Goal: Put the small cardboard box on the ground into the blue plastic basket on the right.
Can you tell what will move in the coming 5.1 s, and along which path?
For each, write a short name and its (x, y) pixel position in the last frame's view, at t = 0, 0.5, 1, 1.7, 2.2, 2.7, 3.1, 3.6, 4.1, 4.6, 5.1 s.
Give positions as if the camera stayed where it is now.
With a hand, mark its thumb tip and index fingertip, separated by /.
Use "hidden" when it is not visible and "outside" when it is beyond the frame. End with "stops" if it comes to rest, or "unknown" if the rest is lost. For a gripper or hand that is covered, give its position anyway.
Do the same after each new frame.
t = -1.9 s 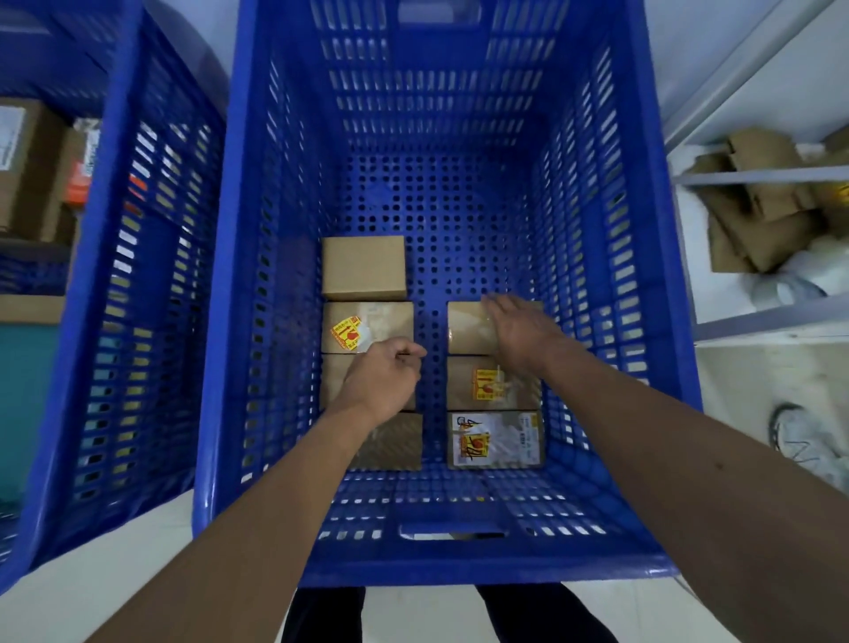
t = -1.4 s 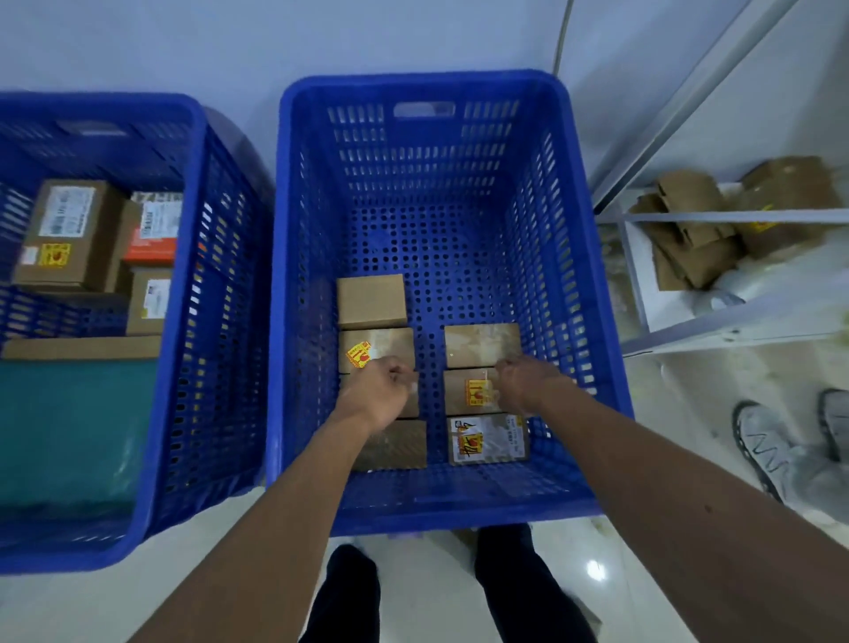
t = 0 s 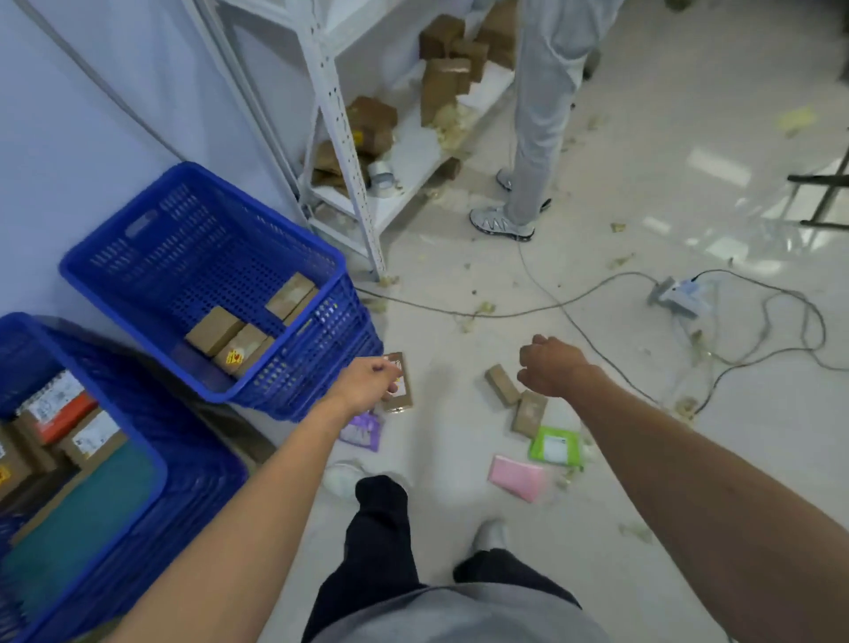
small taped cardboard box: (528, 414) (528, 414) (528, 414) (528, 409) (539, 413) (565, 390) (510, 368) (332, 317) (234, 283) (218, 312) (254, 368)
left hand: (393, 374)/(400, 383) (481, 371)/(488, 380) (493, 393)/(501, 398) (490, 405)/(495, 409) (489, 403)/(494, 406) (502, 396)/(511, 396) (410, 391)/(426, 387) (204, 371)/(225, 370) (141, 349)/(165, 345) (165, 334)/(180, 330) (185, 351)/(192, 350)
right hand: (519, 371)/(524, 358) (596, 429)/(600, 419) (557, 433)/(565, 426) (512, 415)/(538, 400) (524, 420)/(550, 396) (562, 417)/(577, 367) (511, 398)/(518, 335) (335, 348)/(342, 287) (262, 315)/(238, 255) (247, 323)/(213, 289) (274, 362)/(256, 344)

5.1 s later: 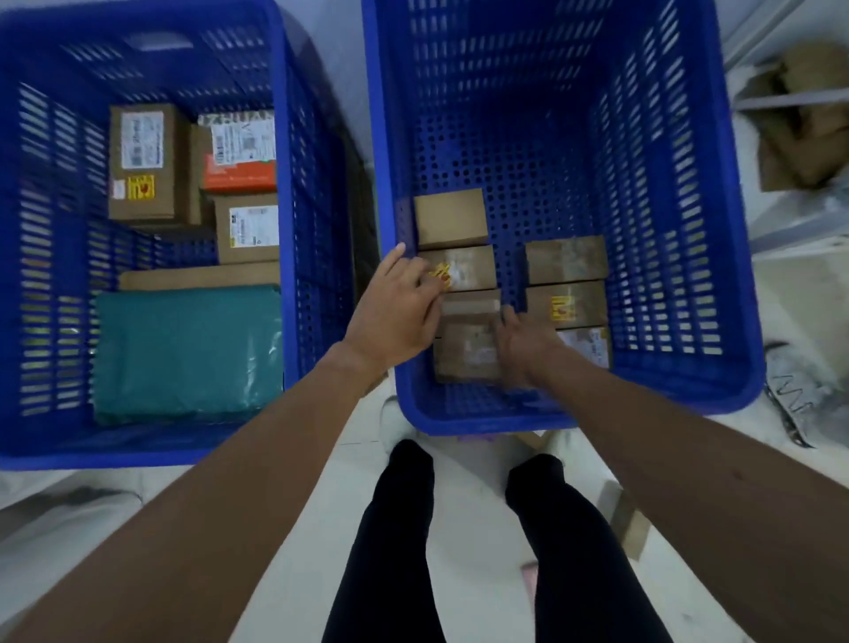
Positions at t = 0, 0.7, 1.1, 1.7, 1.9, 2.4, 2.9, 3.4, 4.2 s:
cardboard box with white label, yellow sticker and handwriting: (535, 437) (535, 437) (535, 437) (535, 437) (535, 437) (535, 437) (535, 437) (535, 437) (547, 423)
left hand: (434, 295)/(440, 289) (437, 290)/(440, 284) (437, 296)/(438, 292) (499, 416)/(505, 391) (558, 508)/(562, 474) outside outside (532, 497)/(532, 500) (535, 451)/(527, 446)
right hand: (500, 372)/(498, 317) (491, 361)/(483, 329) (515, 364)/(521, 333) (612, 535)/(639, 500) outside outside outside (593, 488)/(602, 476) (572, 411)/(581, 397)

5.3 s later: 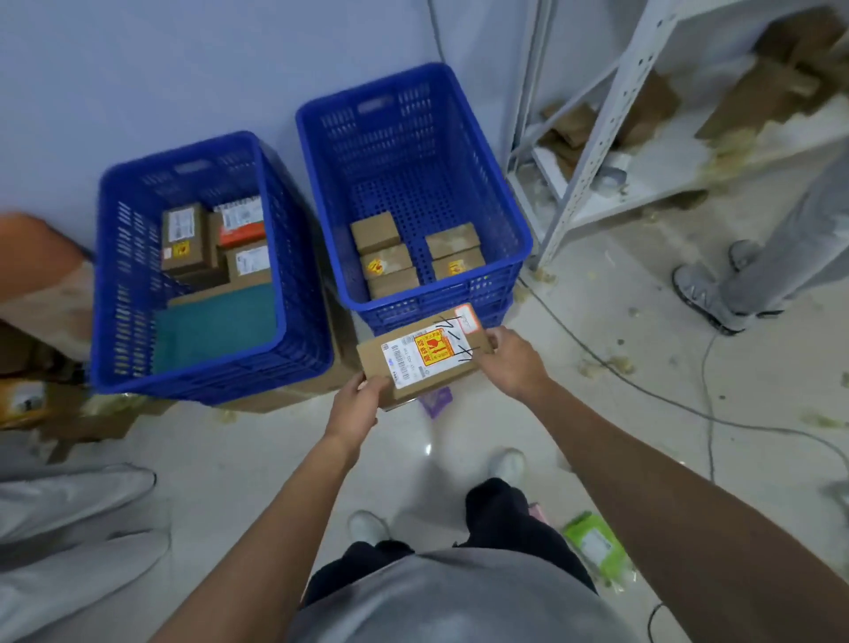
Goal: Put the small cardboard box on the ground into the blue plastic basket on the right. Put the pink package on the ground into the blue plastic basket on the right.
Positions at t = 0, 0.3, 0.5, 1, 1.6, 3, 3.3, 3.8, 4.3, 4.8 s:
cardboard box with white label, yellow sticker and handwriting: (424, 353) (330, 350) (259, 350) (182, 310) (183, 251) (246, 253) stops
left hand: (386, 378)/(388, 366) (271, 390)/(278, 369) (168, 386)/(191, 374) (83, 347)/(91, 327) (107, 255)/(116, 250) (200, 251)/(204, 250) (168, 243)/(180, 240) (166, 265)/(177, 255) (225, 370)/(234, 378) (384, 434)/(384, 447)
right hand: (474, 352)/(480, 340) (367, 322)/(391, 332) (278, 327)/(315, 336) (206, 312)/(224, 299) (192, 242)/(214, 230) (236, 265)/(257, 255) (219, 255)/(243, 245) (236, 272)/(267, 263) (322, 411)/(354, 392) (482, 518)/(509, 514)

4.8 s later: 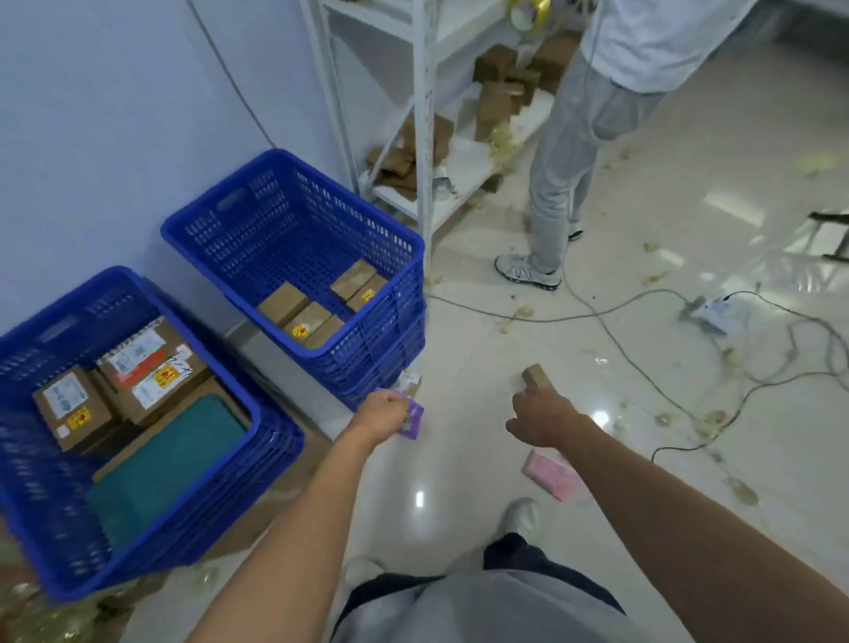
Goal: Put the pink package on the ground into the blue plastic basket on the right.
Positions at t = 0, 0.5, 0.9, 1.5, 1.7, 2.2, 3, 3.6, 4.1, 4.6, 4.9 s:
pink package: (552, 475) (552, 475) (552, 475) (552, 475) (552, 475) (551, 469) (593, 445) (600, 391) (486, 315) (379, 269) (332, 258)
left hand: (406, 405)/(411, 417) (538, 389)/(542, 397) (557, 408)/(558, 417) (536, 448)/(535, 453) (521, 456)/(520, 454) (523, 446)/(520, 441) (533, 437)/(526, 426) (523, 414)/(512, 400) (408, 345)/(399, 338) (316, 312)/(310, 309) (292, 300)/(287, 302)
right hand: (508, 419)/(522, 410) (643, 426)/(648, 423) (637, 451)/(641, 458) (576, 483)/(584, 475) (553, 483)/(562, 463) (547, 481)/(551, 455) (584, 461)/(599, 424) (597, 422)/(606, 368) (492, 347)/(485, 299) (387, 290)/(371, 249) (349, 274)/(326, 245)

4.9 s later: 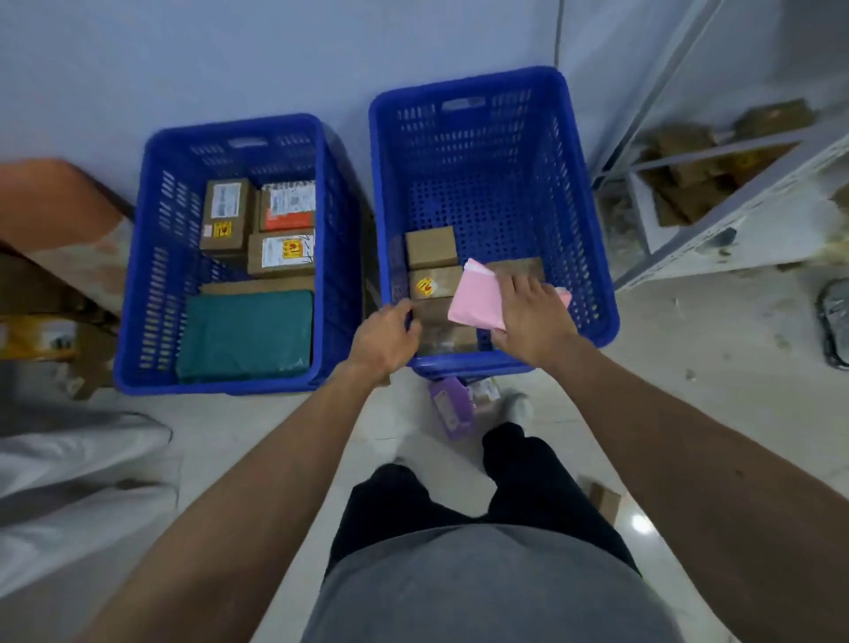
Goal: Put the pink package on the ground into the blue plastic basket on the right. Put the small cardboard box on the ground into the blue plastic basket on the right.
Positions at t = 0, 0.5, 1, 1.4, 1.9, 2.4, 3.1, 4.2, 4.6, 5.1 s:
pink package: (499, 300) (472, 310) (450, 343) (454, 343) (447, 338) (455, 330) stops
left hand: (417, 319)/(415, 308) (421, 321)/(423, 306) (423, 324)/(417, 295) (421, 322)/(417, 294) (419, 326)/(422, 289) (411, 366)/(419, 327) (418, 525)/(418, 472) (400, 572)/(405, 542) (511, 570)/(511, 549) (575, 530)/(577, 522)
right hand: (497, 337)/(505, 281) (464, 326)/(464, 291) (443, 352)/(433, 318) (447, 350)/(432, 317) (451, 334)/(454, 285) (465, 384)/(477, 340) (527, 577)/(534, 539) (502, 626)/(517, 614) (584, 628)/(595, 621) (617, 588)/(615, 572)

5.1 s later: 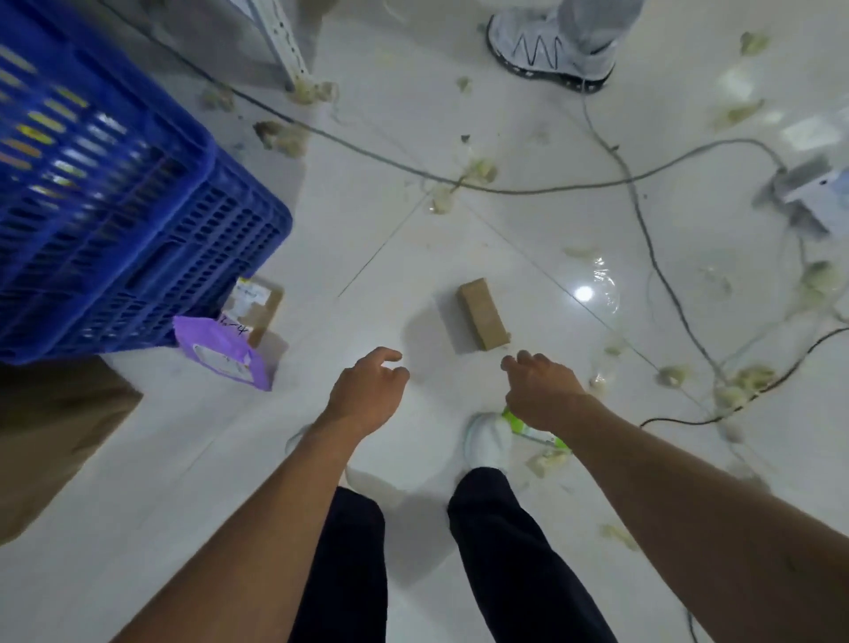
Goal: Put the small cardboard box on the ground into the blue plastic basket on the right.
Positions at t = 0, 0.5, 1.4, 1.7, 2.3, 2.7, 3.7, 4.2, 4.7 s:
small narrow cardboard box with white label: (483, 314) (472, 316) (466, 332) (518, 338) hidden hidden outside outside outside
left hand: (399, 367)/(404, 353) (419, 333)/(417, 325) (369, 331)/(372, 315) (258, 390)/(280, 337) unknown
right hand: (517, 382)/(508, 364) (462, 318)/(482, 296) (444, 365)/(489, 287) (488, 418)/(558, 248) unknown

